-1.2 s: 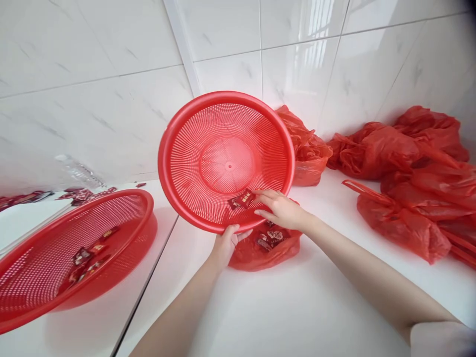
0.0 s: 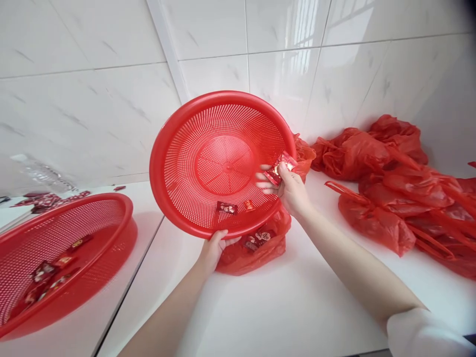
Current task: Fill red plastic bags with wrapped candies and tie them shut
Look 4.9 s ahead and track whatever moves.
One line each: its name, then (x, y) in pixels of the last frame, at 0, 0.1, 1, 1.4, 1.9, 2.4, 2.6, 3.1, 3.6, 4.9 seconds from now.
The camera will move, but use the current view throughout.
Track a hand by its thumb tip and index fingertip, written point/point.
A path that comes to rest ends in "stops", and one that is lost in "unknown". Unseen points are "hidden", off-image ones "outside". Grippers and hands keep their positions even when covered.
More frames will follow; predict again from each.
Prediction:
round red plastic colander: (224, 165) (221, 164) (217, 158) (220, 156) (208, 152) (209, 155) stops
left hand: (228, 228)/(231, 218) (226, 227)/(228, 217) (227, 227)/(226, 211) (226, 228)/(228, 213) (223, 225)/(223, 208) stops
right hand: (279, 163)/(262, 169) (276, 165)/(258, 173) (246, 214)/(241, 198) (243, 216)/(247, 218) (249, 214)/(265, 215) (247, 211)/(260, 216) (246, 210)/(246, 211) (244, 213)/(245, 216) (250, 200)/(259, 208) (251, 218)/(269, 223)

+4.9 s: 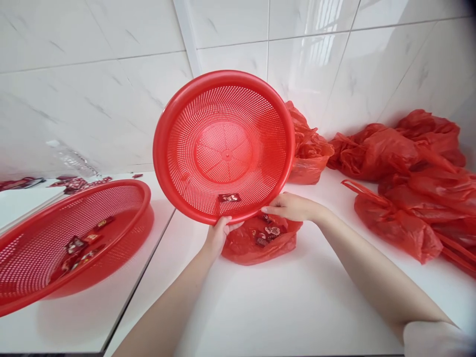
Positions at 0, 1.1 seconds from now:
round red plastic colander: (225, 149) (196, 147)
dark brown wrapped candy: (230, 197) (258, 220)
left hand: (232, 215)/(232, 203) (222, 210)/(225, 204)
right hand: (263, 211)/(280, 218) (257, 220)/(254, 221)

